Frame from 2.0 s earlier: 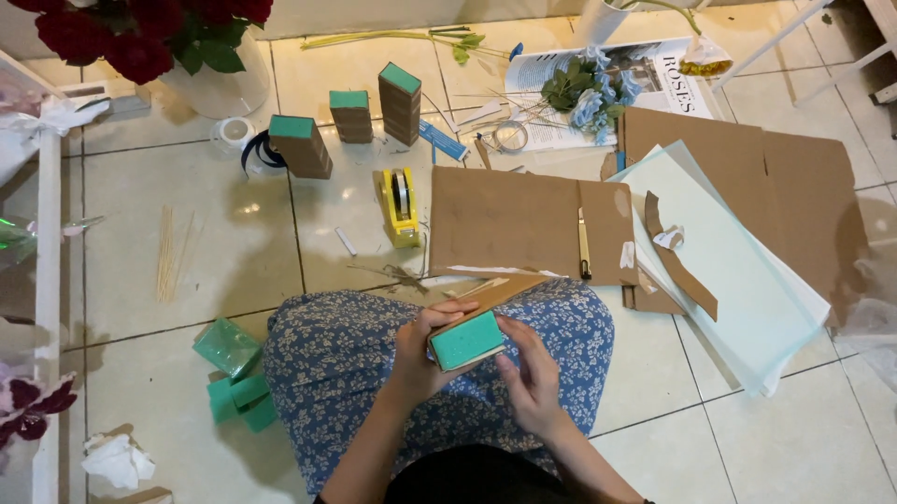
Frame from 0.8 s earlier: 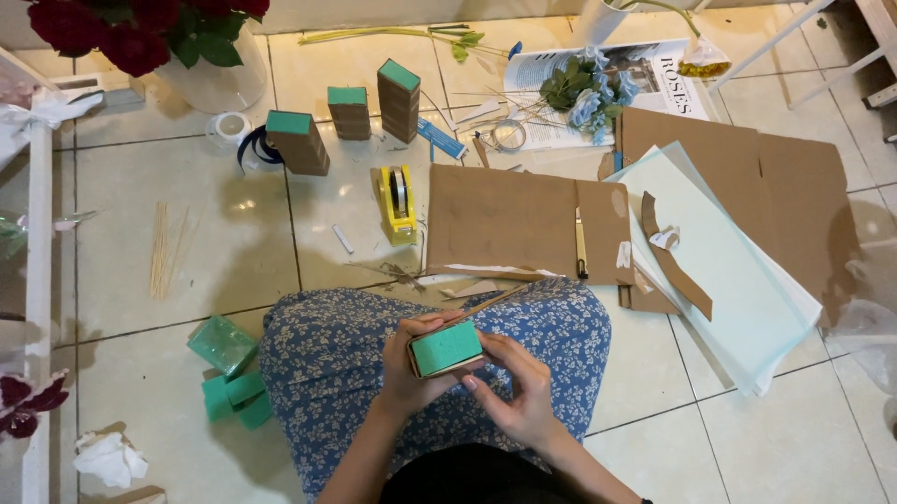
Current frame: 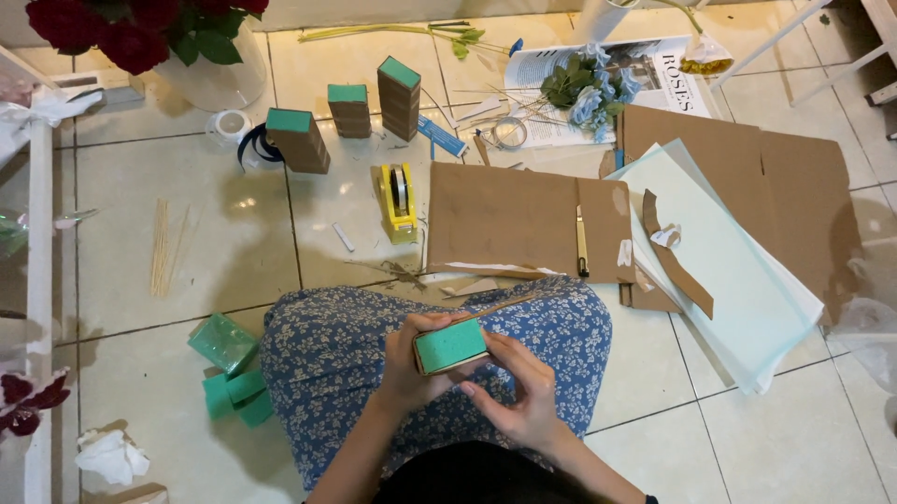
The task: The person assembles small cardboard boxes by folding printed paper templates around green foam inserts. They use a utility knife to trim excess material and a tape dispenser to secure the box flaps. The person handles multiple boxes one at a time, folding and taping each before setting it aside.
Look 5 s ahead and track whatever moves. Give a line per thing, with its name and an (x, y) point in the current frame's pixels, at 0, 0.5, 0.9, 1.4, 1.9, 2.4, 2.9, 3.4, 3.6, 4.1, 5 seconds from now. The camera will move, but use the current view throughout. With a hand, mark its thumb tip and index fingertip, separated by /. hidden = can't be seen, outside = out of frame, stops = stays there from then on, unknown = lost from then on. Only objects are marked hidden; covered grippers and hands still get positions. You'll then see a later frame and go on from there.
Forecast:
green foam block: (450, 344) (425, 285) (430, 266) (437, 260) (371, 241) (306, 222) (274, 238) (277, 238) (279, 237) (273, 230) (438, 302)
folded cardboard with green and blue print: (476, 316) (458, 320) (460, 304) (457, 299) (452, 281) (332, 220) (294, 225) (295, 224) (297, 221) (287, 219) (469, 278)
left hand: (482, 368)/(451, 322) (459, 309)/(431, 281) (459, 278)/(440, 262) (476, 278)/(441, 262) (464, 250)/(437, 243) (342, 223)/(304, 213) (306, 245)/(265, 232) (308, 248)/(267, 235) (303, 247)/(270, 225) (298, 239)/(273, 226) (468, 327)/(448, 292)
right hand: (463, 385)/(473, 335) (530, 292)/(538, 259) (495, 274)/(507, 251) (468, 286)/(460, 275) (470, 257)/(465, 253) (545, 264)/(550, 253) (547, 264)/(551, 254) (544, 266)/(548, 259) (544, 267)/(547, 260) (542, 268)/(545, 262) (488, 294)/(496, 258)

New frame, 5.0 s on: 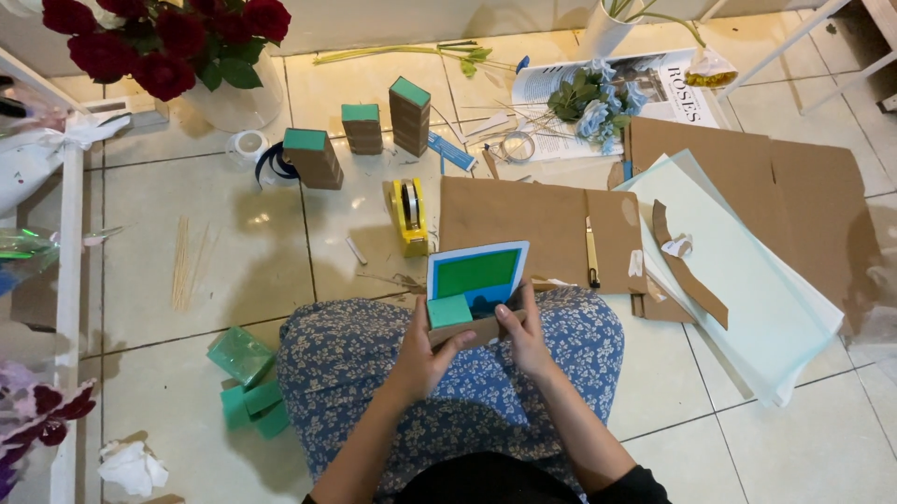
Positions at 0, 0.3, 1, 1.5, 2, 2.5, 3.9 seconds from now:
green foam block: (448, 311) (449, 306) (461, 322) (461, 333) (463, 341) (464, 357) (443, 305)
folded cardboard with green and blue print: (478, 287) (475, 286) (479, 292) (478, 298) (486, 304) (474, 288) (467, 297)
left hand: (478, 335)/(457, 301) (480, 330)/(455, 297) (480, 326)/(456, 286) (490, 342)/(457, 308) (492, 349)/(466, 320) (477, 341)/(470, 331) (477, 328)/(443, 292)
right hand: (497, 303)/(505, 267) (499, 299)/(499, 268) (471, 317)/(473, 301) (476, 324)/(469, 317) (479, 335)/(475, 324) (519, 323)/(496, 290) (464, 328)/(466, 291)

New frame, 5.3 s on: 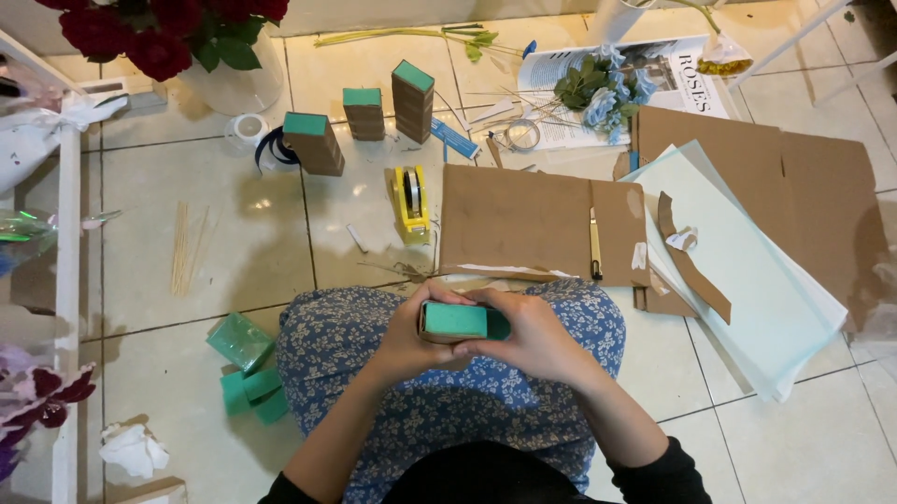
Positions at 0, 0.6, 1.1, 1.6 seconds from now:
green foam block: (455, 319) (455, 284) (457, 276) (464, 311)
folded cardboard with green and blue print: (451, 336) (463, 332) (454, 301) (449, 342)
left hand: (477, 353)/(459, 307) (470, 327)/(455, 304) (452, 296)/(440, 285) (430, 319)/(434, 311)
right hand: (461, 350)/(463, 299) (479, 301)/(478, 265) (483, 312)/(478, 286) (477, 336)/(474, 292)

